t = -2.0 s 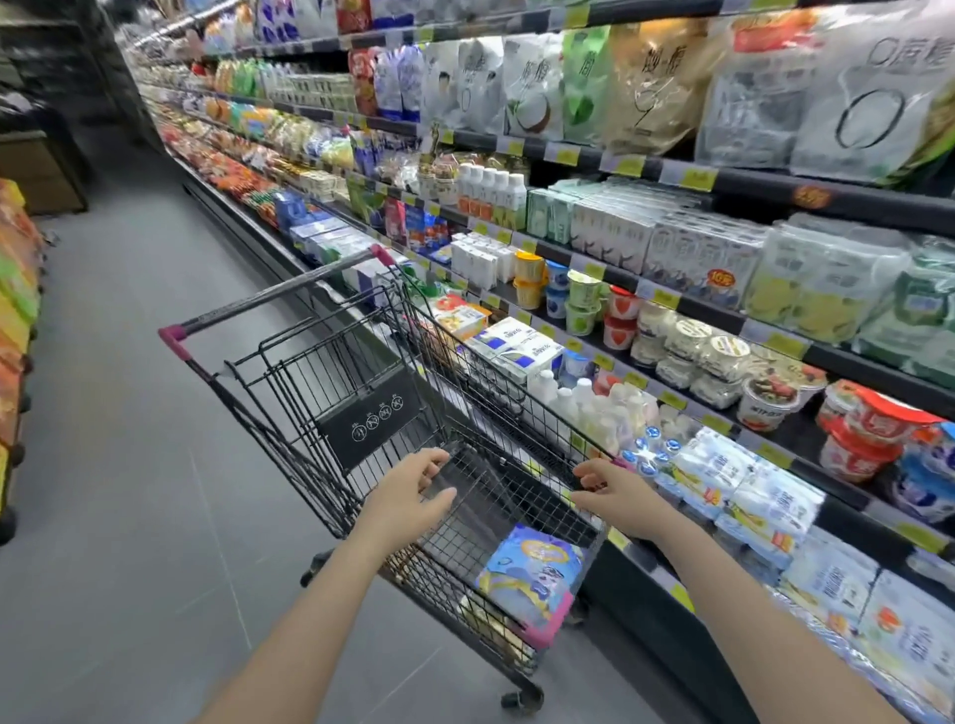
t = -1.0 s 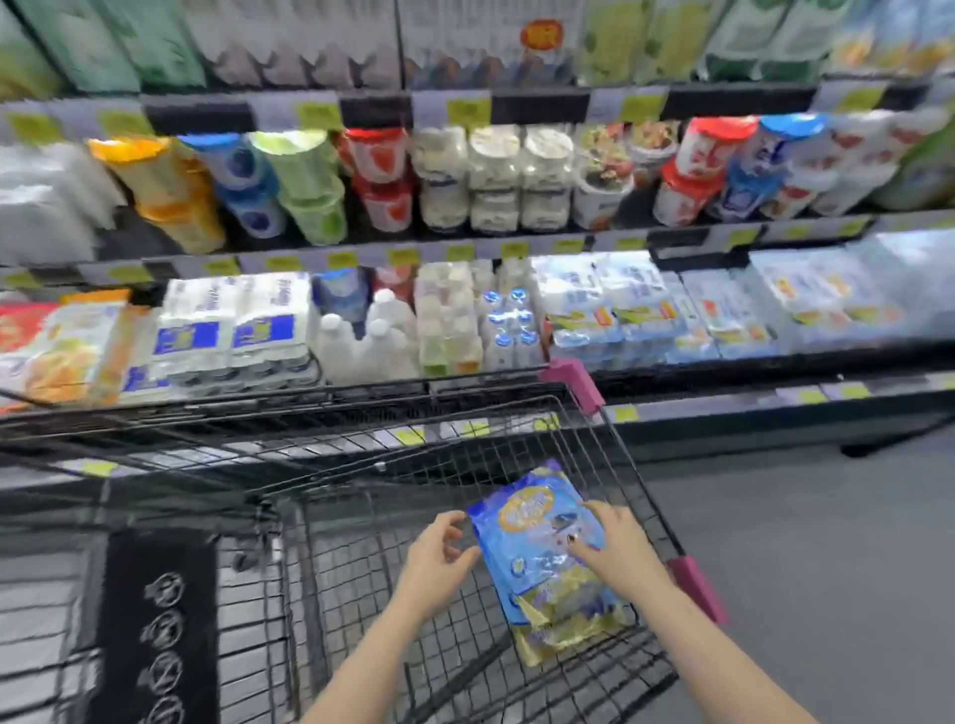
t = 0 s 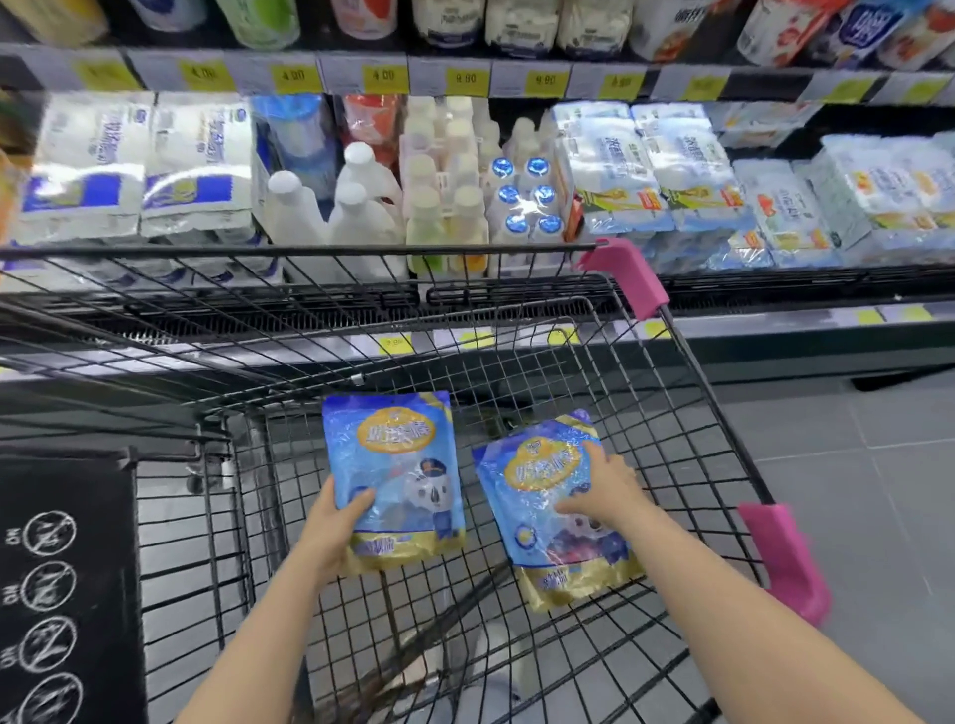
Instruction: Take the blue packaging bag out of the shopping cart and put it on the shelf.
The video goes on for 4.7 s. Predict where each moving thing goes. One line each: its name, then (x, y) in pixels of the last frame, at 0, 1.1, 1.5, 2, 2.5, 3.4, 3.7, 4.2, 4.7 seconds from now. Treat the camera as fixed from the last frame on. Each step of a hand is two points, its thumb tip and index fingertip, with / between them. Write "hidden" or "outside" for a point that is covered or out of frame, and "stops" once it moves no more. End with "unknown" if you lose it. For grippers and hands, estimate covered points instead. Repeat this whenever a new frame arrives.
blue koala cheese-stick pouch: (394, 478) (387, 376) (868, 231) outside outside outside outside outside outside
blue koala cheese-stick pouch: (555, 511) (664, 403) outside outside outside outside outside outside outside
left hand: (374, 491)/(365, 469) (335, 395)/(329, 347) (786, 238)/(754, 175) outside outside outside outside outside outside
right hand: (552, 504)/(584, 439) (722, 411)/(714, 375) outside outside outside outside outside outside outside

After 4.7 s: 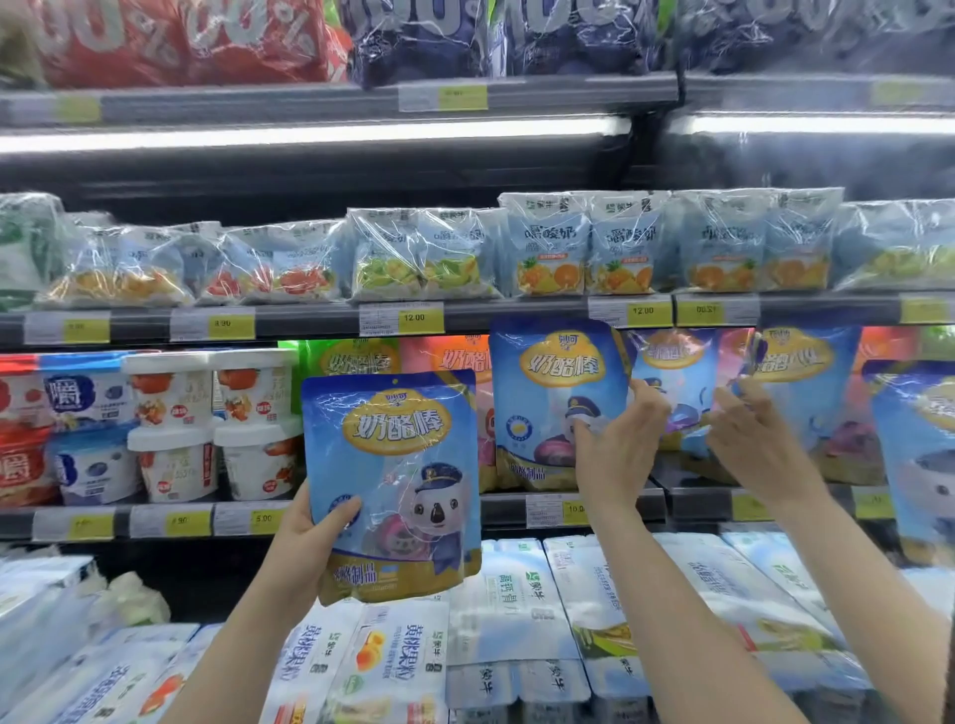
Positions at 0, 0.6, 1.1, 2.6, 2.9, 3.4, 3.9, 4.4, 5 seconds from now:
blue koala cheese-stick pouch: (394, 484) (393, 482) (419, 490) (577, 408) (576, 404) (570, 406) (564, 409) (578, 407) (576, 408)
pink cheese-stick pouch: (469, 391) (469, 391) (469, 391) (469, 391) (469, 391) (469, 391) (469, 391) (469, 391) (456, 412)
left hand: (360, 496)/(355, 466) (360, 493)/(354, 465) (387, 500)/(381, 469) (559, 461)/(541, 402) (442, 480)/(445, 452) (525, 452)/(522, 409) (506, 439)/(527, 435) (543, 447)/(531, 394) (449, 430)/(433, 425)
right hand: (578, 415)/(628, 375) (535, 434)/(558, 376) (540, 432)/(562, 378) (588, 446)/(622, 399) (531, 469)/(535, 434) (572, 454)/(588, 405) (564, 450)/(605, 398) (570, 452)/(597, 407) (510, 472)/(520, 424)

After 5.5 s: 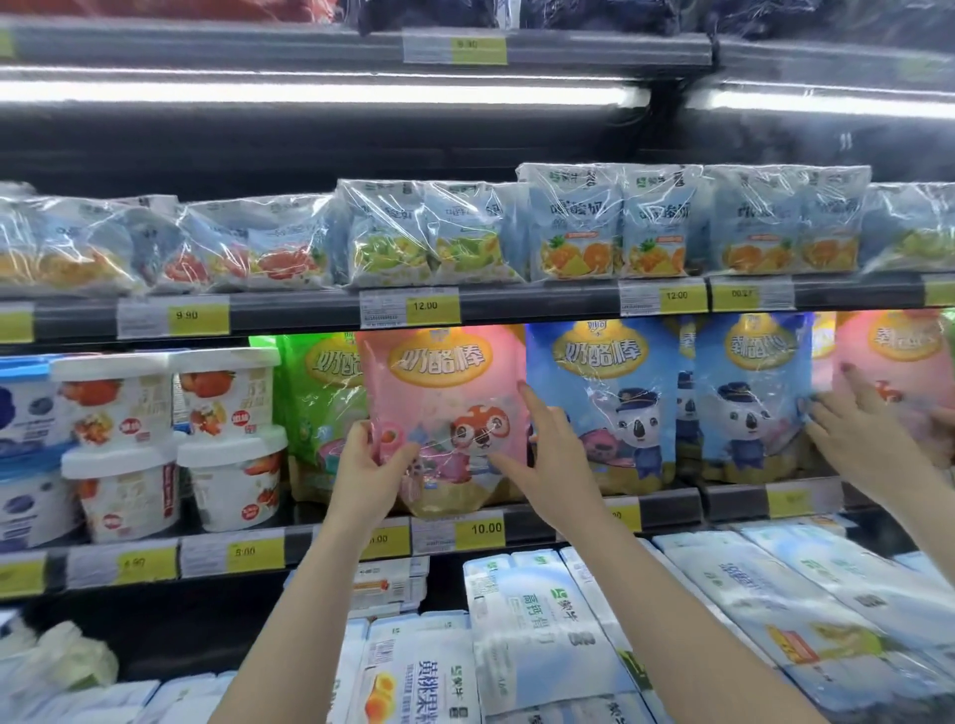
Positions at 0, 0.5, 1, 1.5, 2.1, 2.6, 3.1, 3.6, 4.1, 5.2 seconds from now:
pink cheese-stick pouch: (446, 418) (475, 414) (474, 415) (474, 415) (476, 412) (478, 414) stops
green cheese-stick pouch: (328, 418) (328, 418) (328, 418) (328, 418) (361, 421) (326, 427) (309, 428) (353, 424) (346, 423) (335, 422)
left hand: (418, 438)/(400, 428) (405, 437)/(363, 409) (266, 488)/(268, 433) (277, 472)/(264, 438) (321, 447)/(315, 428) (247, 460)/(233, 444) (225, 466)/(211, 436) (314, 470)/(270, 432) (332, 476)/(263, 461) (413, 463)/(391, 402)
right hand: (485, 450)/(516, 378) (493, 457)/(509, 404) (314, 499)/(304, 423) (349, 466)/(336, 433) (419, 468)/(421, 424) (407, 461)/(414, 419) (353, 439)/(391, 416) (404, 425)/(424, 436) (396, 430)/(417, 436) (564, 394)/(565, 380)

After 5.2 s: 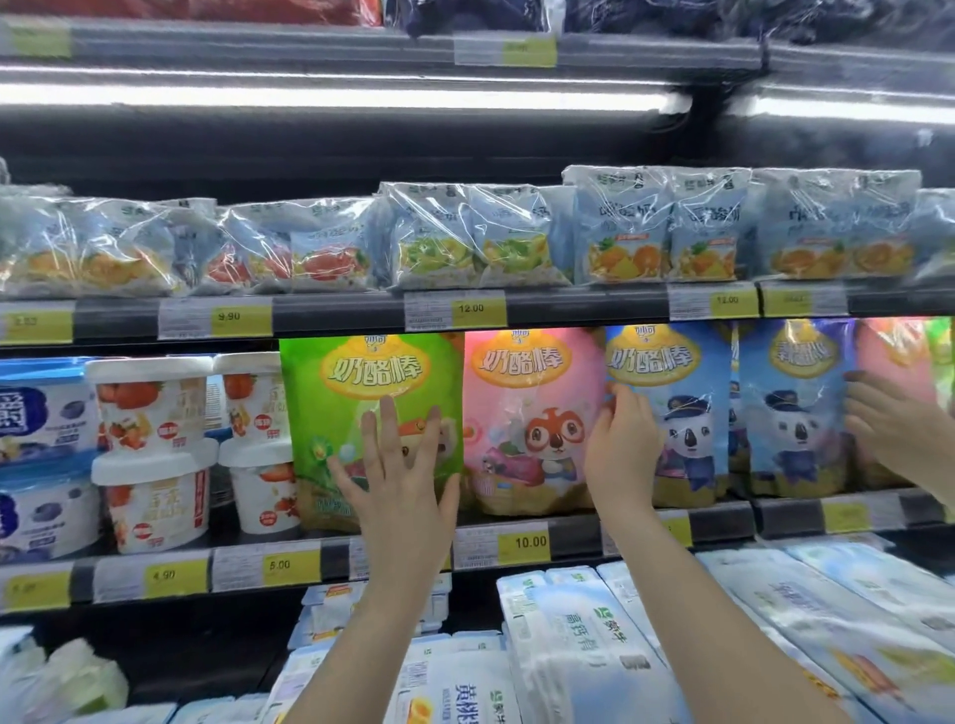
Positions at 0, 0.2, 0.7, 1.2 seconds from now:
left hand: (451, 473)/(431, 408) (416, 461)/(364, 411) (357, 489)/(312, 453) (338, 487)/(302, 458)
right hand: (609, 401)/(608, 387) (591, 401)/(615, 364) (464, 430)/(456, 445) (473, 446)/(474, 463)

